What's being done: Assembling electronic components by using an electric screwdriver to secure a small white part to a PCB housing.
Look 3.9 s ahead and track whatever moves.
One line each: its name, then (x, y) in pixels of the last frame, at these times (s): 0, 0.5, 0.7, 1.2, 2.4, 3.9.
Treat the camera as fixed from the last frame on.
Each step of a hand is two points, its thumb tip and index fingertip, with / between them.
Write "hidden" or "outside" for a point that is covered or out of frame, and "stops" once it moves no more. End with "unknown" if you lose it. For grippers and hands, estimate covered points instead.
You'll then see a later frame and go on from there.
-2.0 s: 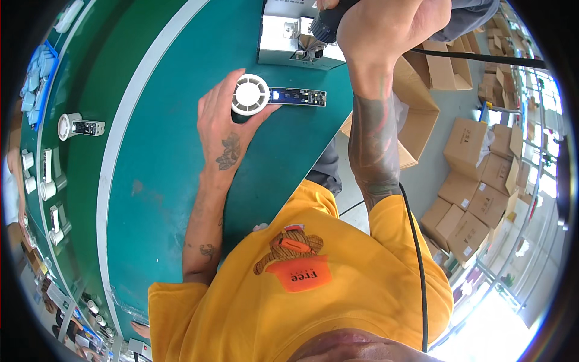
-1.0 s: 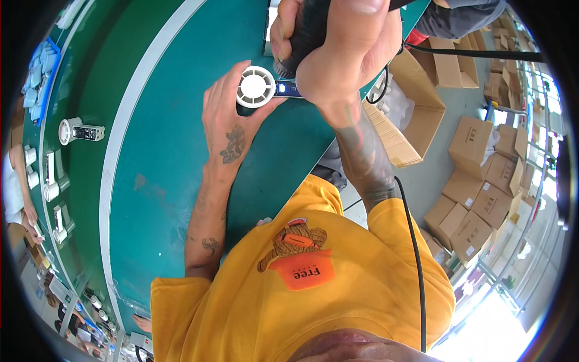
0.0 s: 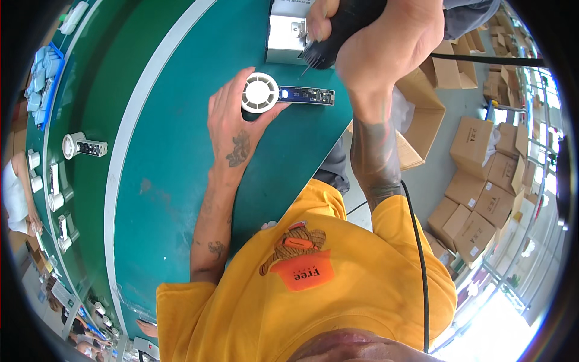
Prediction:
black electric screwdriver: (348, 27) (319, 35) (359, 27) (378, 22) (379, 70) (367, 68)
white handheld fan with exposed circuit board: (280, 94) (281, 88) hidden hidden (70, 70) (87, 51)
white handheld fan with exposed circuit board: (82, 147) (82, 147) (82, 147) (82, 147) (82, 147) (215, 65)

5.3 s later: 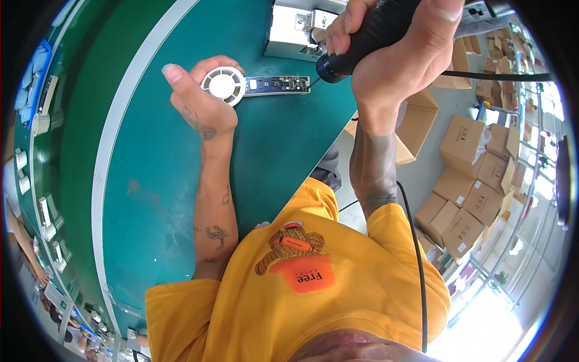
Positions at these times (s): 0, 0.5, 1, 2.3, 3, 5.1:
black electric screwdriver: (389, 27) (396, 32) (414, 44) (389, 19) (383, 6) (455, 5)
white handheld fan with exposed circuit board: (249, 86) (249, 85) (250, 82) (251, 81) (282, 82) (281, 78)
left hand: (165, 72)/(232, 65) (167, 69)/(232, 64) (167, 65)/(233, 61) (176, 58)/(239, 59) (219, 48)/(274, 60) (221, 42)/(274, 55)

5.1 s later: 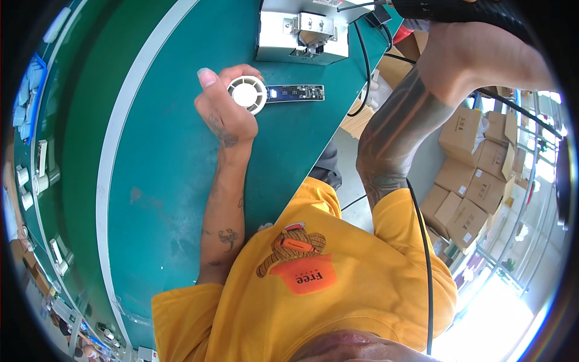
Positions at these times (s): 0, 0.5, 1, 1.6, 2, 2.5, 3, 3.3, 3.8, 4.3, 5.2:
black electric screwdriver: (452, 11) hidden hidden (345, 10) (362, 14) (305, 20) (293, 28) (297, 29) (308, 28) (341, 4) (310, 36)

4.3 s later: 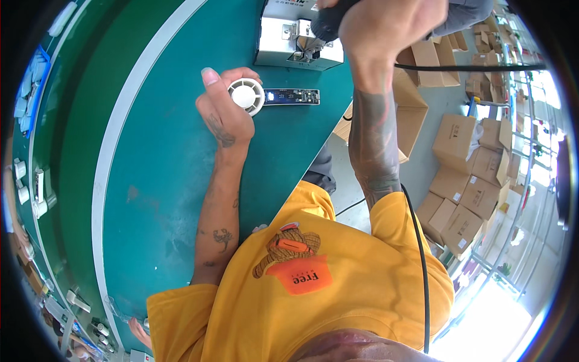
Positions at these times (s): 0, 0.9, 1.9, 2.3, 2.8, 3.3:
black electric screwdriver: (337, 18) (308, 46) (391, 39) (396, 67) (357, 74) (370, 94)
white handheld fan with exposed circuit board: (267, 97) (262, 98) (265, 96) (260, 111) (255, 106) (254, 103)
left hand: (201, 73)/(255, 80) (198, 72)/(253, 78) (199, 72)/(254, 77) (186, 94)/(243, 91) (175, 102)/(238, 91) (182, 96)/(238, 90)

